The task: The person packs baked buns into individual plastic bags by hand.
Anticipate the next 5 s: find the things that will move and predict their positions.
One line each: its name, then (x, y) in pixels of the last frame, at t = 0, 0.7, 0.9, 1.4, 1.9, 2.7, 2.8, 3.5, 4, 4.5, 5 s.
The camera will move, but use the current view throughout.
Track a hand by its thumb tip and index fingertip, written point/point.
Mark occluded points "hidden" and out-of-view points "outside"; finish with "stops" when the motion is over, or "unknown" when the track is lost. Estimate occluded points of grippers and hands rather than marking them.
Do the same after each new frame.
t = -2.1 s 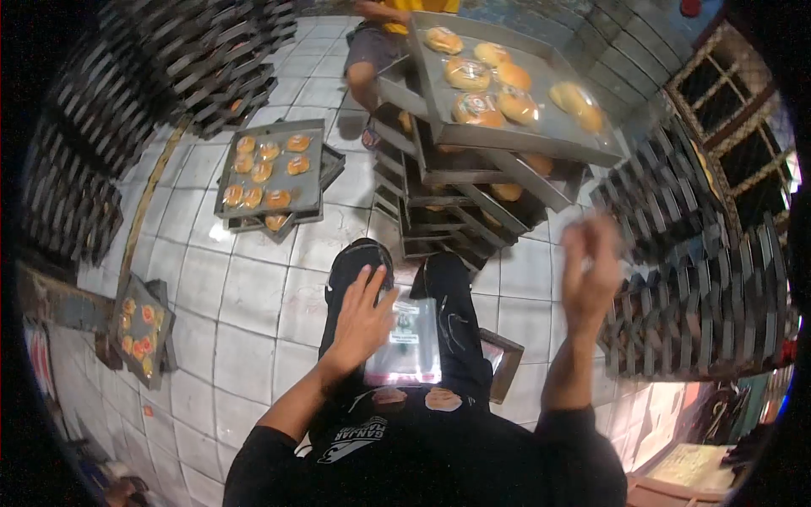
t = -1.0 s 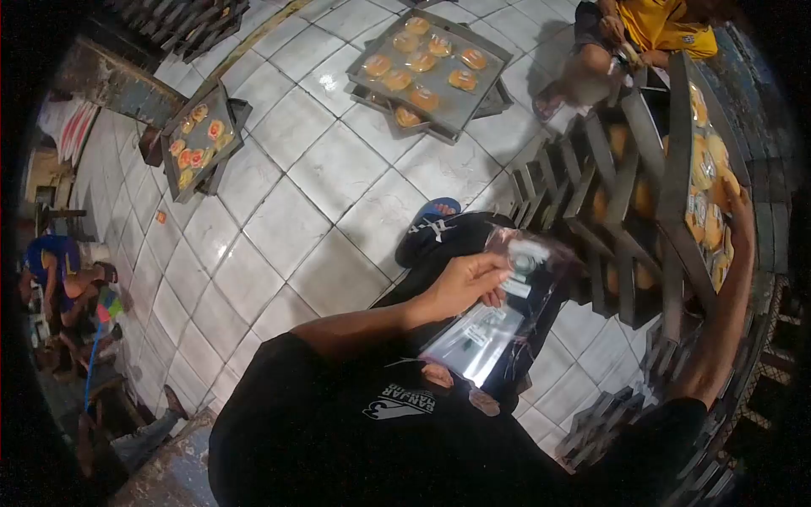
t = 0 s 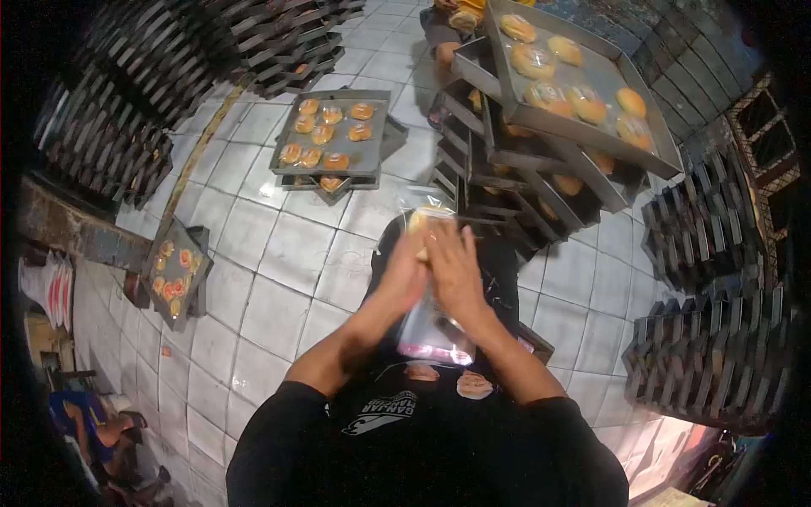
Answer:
round golden bun: (426, 231) (427, 206) (401, 202) (435, 247) (427, 251) (420, 255) (428, 246) (595, 66) stops
round golden bun: (601, 161) (601, 161) (601, 161) (601, 161) (601, 161) (601, 161) (601, 161) (601, 161) (601, 161) (601, 161) (597, 145)
clear plastic bag: (427, 218) (426, 206) (399, 201) (434, 242) (424, 239) (419, 254) (427, 245) (595, 66) stops
clear plastic bag: hidden hidden hidden hidden hidden hidden hidden (446, 313) (433, 216) (424, 213) (425, 213)
left hand: (419, 227)/(432, 217) (389, 195)/(424, 187) (368, 190)/(401, 182) (413, 217)/(428, 221) (390, 199)/(405, 214) (387, 251)/(393, 260) (394, 240)/(396, 255) (429, 299)/(443, 286) (420, 228)/(425, 241) (423, 223)/(425, 236) (415, 232)/(419, 237)
right hand: (434, 263)/(430, 231) (424, 264)/(430, 261) (420, 334)/(429, 325) (454, 223)/(456, 221) (445, 213)/(451, 222) (445, 276)/(444, 288) (448, 269)/(448, 266) (479, 294)/(477, 270) (655, 100)/(655, 94) (657, 135)/(654, 140) (595, 146)/(605, 144)

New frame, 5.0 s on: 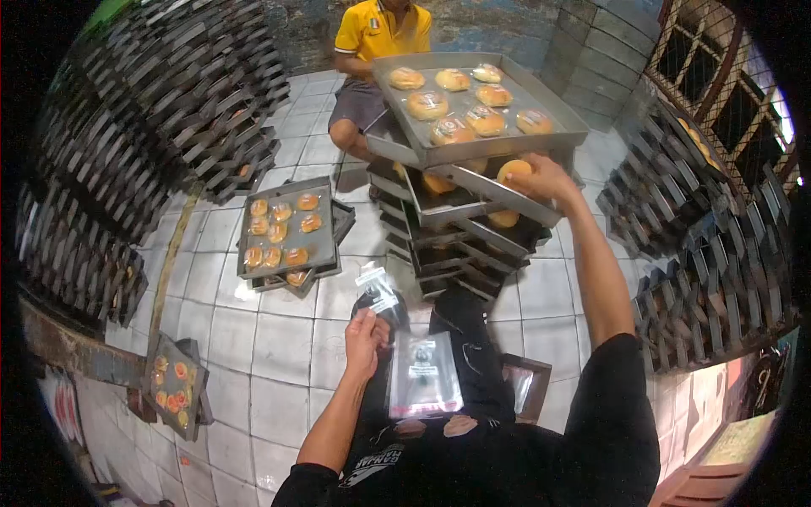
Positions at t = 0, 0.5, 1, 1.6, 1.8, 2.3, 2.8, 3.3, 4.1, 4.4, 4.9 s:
round golden bun: (514, 174) (435, 303) (376, 310) (348, 278) (359, 283) (368, 308) (396, 329) (392, 334) (521, 169) stops
clear plastic bag: (376, 292) (387, 282) (367, 287) (350, 279) (360, 284) (368, 308) (394, 323) (392, 334) (521, 169) stops
clear plastic bag: hidden hidden hidden hidden hidden hidden hidden hidden (427, 373) (420, 360) (367, 299)
left hand: (371, 311)/(377, 314) (373, 269)/(381, 272) (355, 291)/(375, 285) (316, 280)/(340, 262) (319, 287)/(350, 268) (330, 298)/(363, 288) (360, 290)/(369, 298) (357, 339)/(365, 345) (407, 355)/(410, 337) (407, 357)/(407, 341) (371, 320)/(380, 323)
right hand: (510, 177)/(522, 170) (442, 320)/(440, 290) (387, 341)/(373, 316) (424, 355)/(412, 357) (395, 357)/(400, 347) (393, 325)/(398, 307) (388, 296)/(397, 302) (415, 339)/(413, 349) (491, 299)/(501, 278) (448, 363)/(444, 347) (429, 110)/(433, 107)

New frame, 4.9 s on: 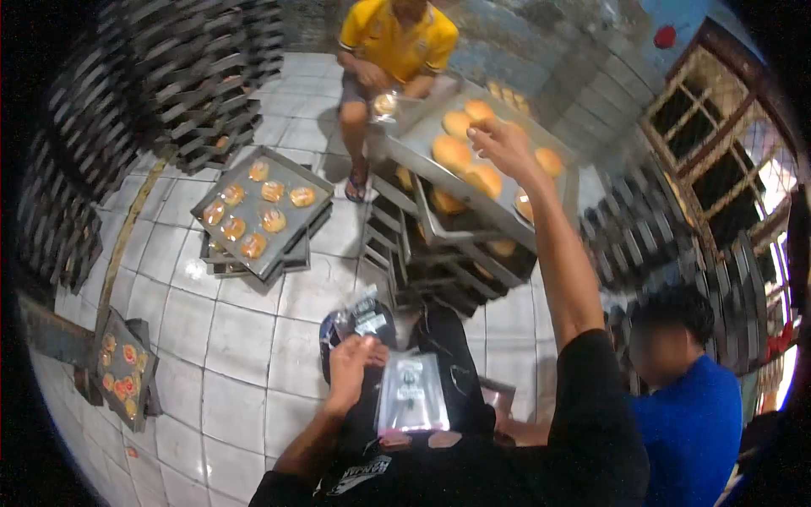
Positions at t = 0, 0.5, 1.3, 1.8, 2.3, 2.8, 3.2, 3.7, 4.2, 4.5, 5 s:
round golden bun: (451, 152) (434, 136) (378, 326) (367, 293) (337, 302) (361, 327) (384, 316) (385, 334) (380, 314) (375, 321) (401, 299)
clear plastic bag: (364, 316) (359, 310) (368, 296) (367, 293) (341, 306) (363, 326) (383, 311) (384, 325) (379, 307) (373, 310) (401, 299)
left hand: (370, 340)/(377, 344) (354, 329)/(363, 332) (365, 309)/(385, 302) (338, 289)/(364, 275) (308, 296)/(339, 283) (336, 314)/(345, 308) (352, 320)/(362, 312) (349, 305)/(363, 305) (343, 299)/(364, 296) (336, 300)/(348, 311) (372, 313)/(380, 307)
right hand: (474, 131)/(473, 127) (429, 150)/(445, 132) (393, 362)/(388, 333) (413, 367)/(406, 353) (412, 427)/(413, 416) (408, 318)/(405, 306) (405, 322)/(403, 313) (410, 306)/(413, 315) (418, 296)/(416, 301) (407, 289)/(404, 294) (431, 329)/(430, 312)

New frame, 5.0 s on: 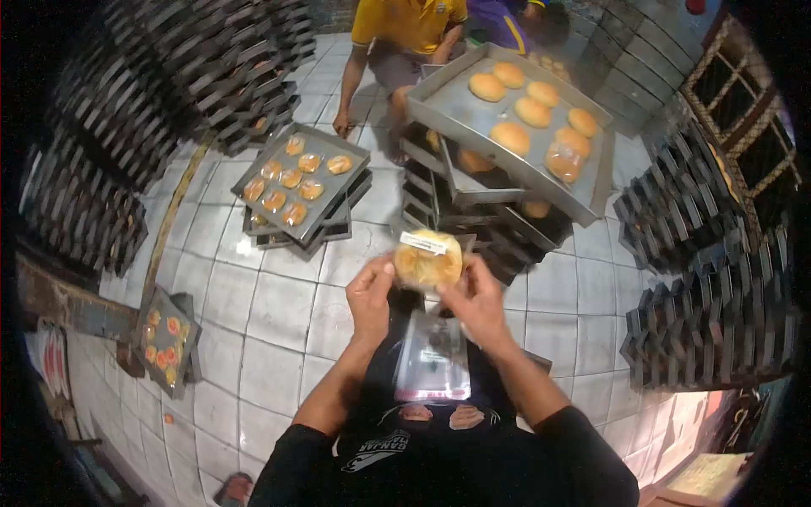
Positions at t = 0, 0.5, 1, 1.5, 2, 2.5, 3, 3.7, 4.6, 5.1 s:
round golden bun: (427, 259) (469, 104) stops
round golden bun: (511, 137) (511, 137) (511, 137) (514, 122) (430, 271) (398, 252) (363, 256) (406, 309) (511, 130) (511, 130)
clear plastic bag: (427, 259) (469, 104) stops
clear plastic bag: hidden (434, 359) (398, 275) (381, 249) (420, 239) (400, 255) (364, 259) (407, 298) (511, 130) (511, 130)
clear plastic bag: hidden hidden hidden hidden hidden hidden hidden hidden (435, 358) (434, 309)
left hand: (388, 267)/(397, 262) (418, 342)/(425, 327) (396, 293)/(403, 297) (375, 262)/(385, 266) (399, 245)/(428, 245) (395, 258)/(398, 244) (335, 248)/(364, 238) (377, 261)/(388, 268) (425, 327)/(427, 303) (425, 326)/(424, 330)
right hand: (444, 283)/(445, 266) (444, 314)/(446, 285) (513, 119)/(526, 125) (504, 134)/(521, 110) (445, 294)/(442, 274) (410, 293)/(397, 265) (408, 402)/(401, 399) (424, 278)/(426, 276) (527, 223)/(546, 197) (511, 238)/(511, 212)

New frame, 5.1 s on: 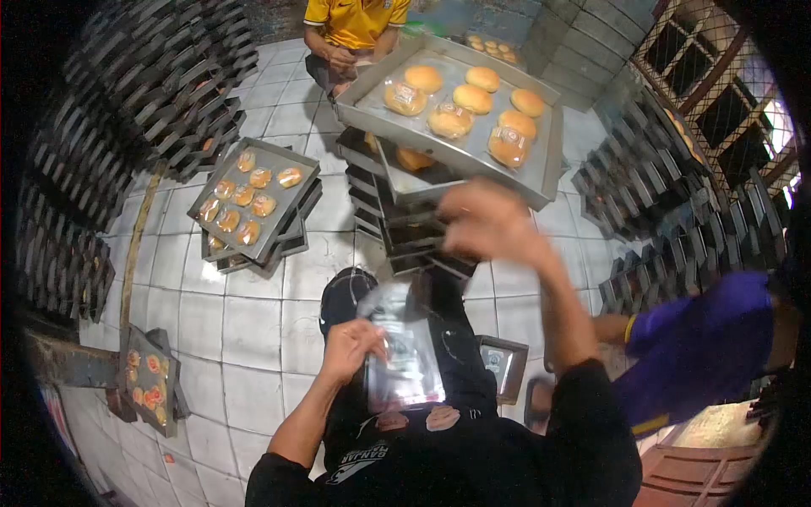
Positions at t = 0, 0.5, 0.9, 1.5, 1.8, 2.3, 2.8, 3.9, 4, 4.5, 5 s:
round golden bun: (517, 124) (504, 118) (388, 253) (344, 279) (334, 267) (326, 294) (364, 312) (521, 128) stops
round golden bun: (473, 98) (473, 98) (473, 98) (473, 98) (473, 98) (473, 98) (473, 98) (473, 98) (473, 98) (473, 98) (450, 61)
clear plastic bag: (388, 317) (334, 269) (343, 262) (344, 269) (335, 266) (328, 294) (363, 304) (521, 128) stops
clear plastic bag: hidden hidden hidden hidden hidden hidden hidden (404, 365) (404, 365) (356, 279) (328, 260)
left hand: (382, 335)/(382, 339) (342, 293)/(350, 294) (325, 249)/(334, 250) (346, 293)/(357, 280) (319, 274)/(337, 258) (292, 285)/(326, 274) (334, 280)/(344, 287) (376, 352)/(380, 335) (376, 357)/(387, 349) (353, 302)/(361, 309) (329, 283)/(342, 284)
right hand: (452, 237)/(449, 209) (506, 115)/(513, 108) (405, 268)/(405, 230) (363, 319)/(345, 294) (357, 300)/(340, 281) (372, 326)/(378, 298) (371, 292)/(376, 289) (458, 302)/(467, 278) (423, 341)/(424, 316) (471, 77)/(485, 86) (442, 72)/(457, 60)

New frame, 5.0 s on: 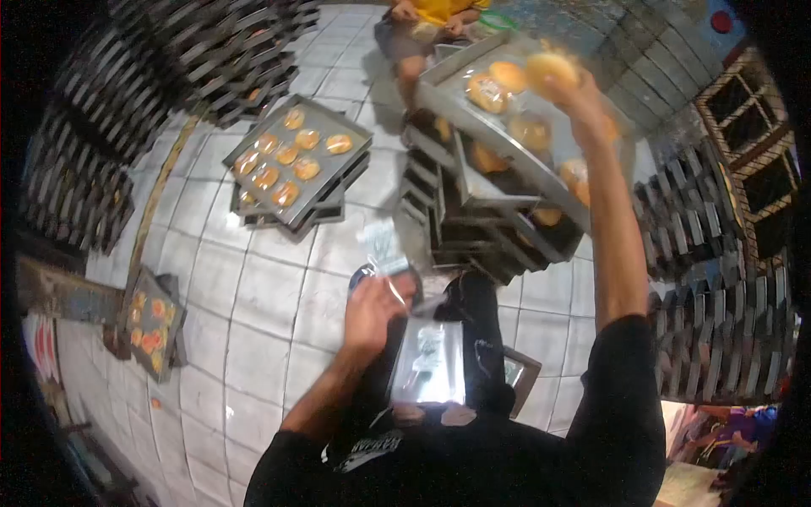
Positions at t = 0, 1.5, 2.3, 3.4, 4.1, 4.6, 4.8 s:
round golden bun: (553, 71) (380, 248) (413, 290) (541, 100) stops
round golden bun: (605, 128) (605, 128) (605, 128) (605, 128) (605, 128) (592, 114) (598, 122)
clear plastic bag: (384, 253) (383, 251) (412, 283) (541, 100) stops
clear plastic bag: hidden hidden hidden (438, 378) (415, 279) (405, 271) (383, 250)
left hand: (379, 277)/(392, 279) (339, 250)/(379, 238) (386, 288)/(396, 279) (438, 335)/(430, 296) (410, 295)/(414, 306) (394, 290)/(404, 295) (374, 259)/(387, 258)
right hand: (545, 81)/(557, 70) (393, 385)/(398, 382) (432, 295)/(430, 287) (569, 229)/(591, 209) (610, 106)/(608, 111) (587, 111)/(596, 113) (588, 139)/(591, 124)

